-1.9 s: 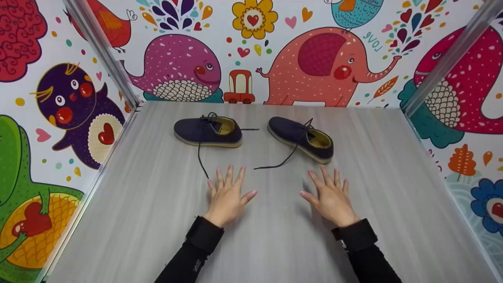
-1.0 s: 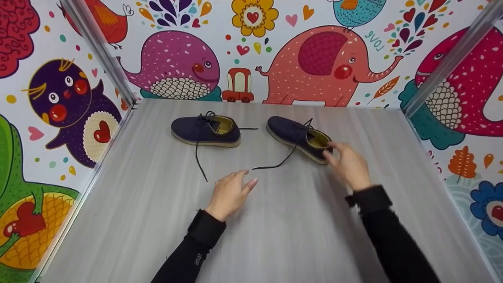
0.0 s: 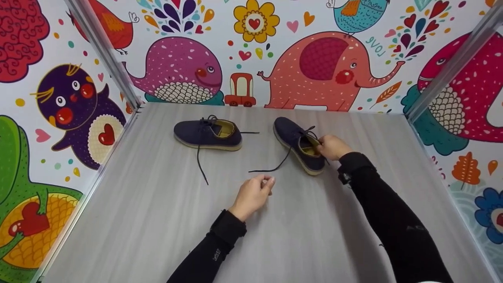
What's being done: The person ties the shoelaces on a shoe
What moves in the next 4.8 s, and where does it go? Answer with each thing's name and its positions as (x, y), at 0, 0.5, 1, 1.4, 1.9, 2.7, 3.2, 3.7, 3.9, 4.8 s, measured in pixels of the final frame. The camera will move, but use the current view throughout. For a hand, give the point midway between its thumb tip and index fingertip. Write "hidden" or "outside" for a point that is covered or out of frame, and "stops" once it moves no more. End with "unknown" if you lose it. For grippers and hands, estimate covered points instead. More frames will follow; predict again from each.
navy blue shoe: (299, 145) (290, 151) (287, 181) (286, 203) stops
dark shoelace: (293, 145) (291, 144) (287, 174) (284, 195) stops
left hand: (274, 183) (286, 170) (283, 190) (279, 213) (274, 211) (272, 205) (260, 193) (237, 196) (232, 199) (221, 198)
right hand: (319, 152) (309, 163) (303, 199) (299, 223) (313, 204) (305, 196) (327, 188) (355, 194) (362, 196) (364, 200)

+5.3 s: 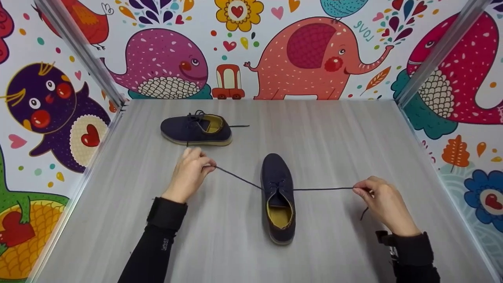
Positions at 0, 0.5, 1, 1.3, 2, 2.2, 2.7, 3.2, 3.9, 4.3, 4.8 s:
dark shoelace: (277, 187) (277, 186) (282, 186) (282, 186) (284, 186) (284, 185) (287, 177) (274, 176) (277, 178) stops
left hand: (215, 170) (258, 135) (299, 145) (304, 153) (282, 153) (267, 153) (239, 165) (239, 171) (265, 173) (272, 174) (270, 178)
right hand: (354, 194) (352, 191) (354, 193) (354, 193) (350, 186) (345, 177) (305, 146) (256, 145) (293, 174) (298, 180) (315, 170)

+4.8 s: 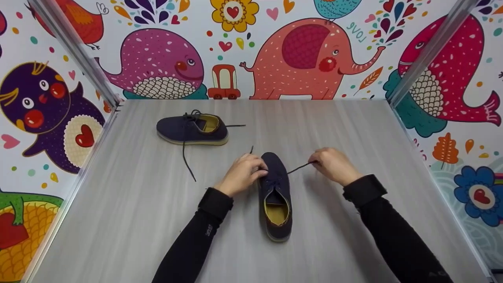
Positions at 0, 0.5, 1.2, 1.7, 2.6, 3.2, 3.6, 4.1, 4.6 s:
left hand: (267, 176) (248, 186) (253, 184) (263, 182) (262, 181) (262, 184) (257, 184) (253, 186) (261, 189)
right hand: (310, 168) (336, 172) (328, 169) (297, 171) (279, 186) (287, 188) (303, 187) (327, 189) (291, 194)

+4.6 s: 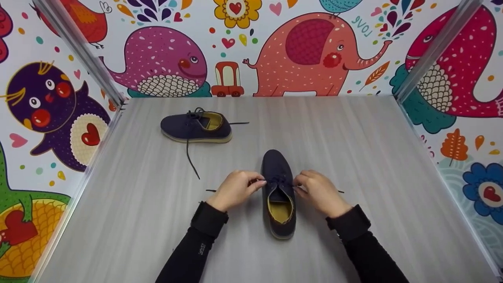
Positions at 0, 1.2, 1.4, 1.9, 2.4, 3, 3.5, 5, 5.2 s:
left hand: (265, 187) (250, 186) (251, 179) (269, 163) (260, 166) (263, 140) (262, 191) (268, 179) (266, 182)
right hand: (295, 191) (319, 198) (318, 199) (317, 202) (316, 203) (315, 204) (313, 203) (299, 171) (307, 170)

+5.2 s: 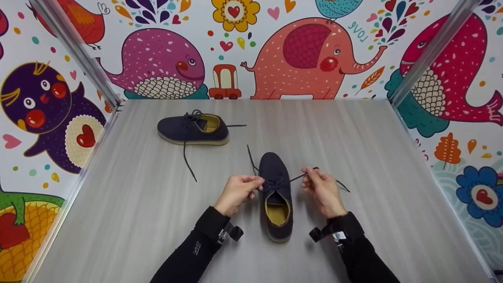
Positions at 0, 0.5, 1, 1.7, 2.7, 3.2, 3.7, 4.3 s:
dark shoelace: (276, 183) (274, 176) (263, 177) (261, 180) (266, 181) (266, 184) (262, 184) (261, 177)
left hand: (264, 184) (266, 183) (265, 184) (262, 179) (261, 191) (248, 214) (225, 201) (228, 198)
right hand: (304, 173) (280, 148) (259, 165) (265, 191) (275, 176) (279, 172) stops

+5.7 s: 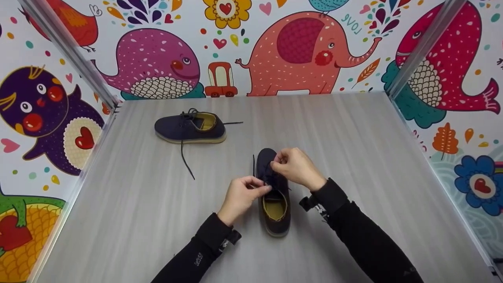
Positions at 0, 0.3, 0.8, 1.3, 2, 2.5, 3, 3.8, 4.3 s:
left hand: (267, 191) (259, 185) (260, 179) (264, 188) (266, 183) (264, 183) stops
right hand: (274, 169) (274, 169) (275, 170) (274, 171) (274, 171) (271, 176) (267, 186) (274, 186) (271, 181)

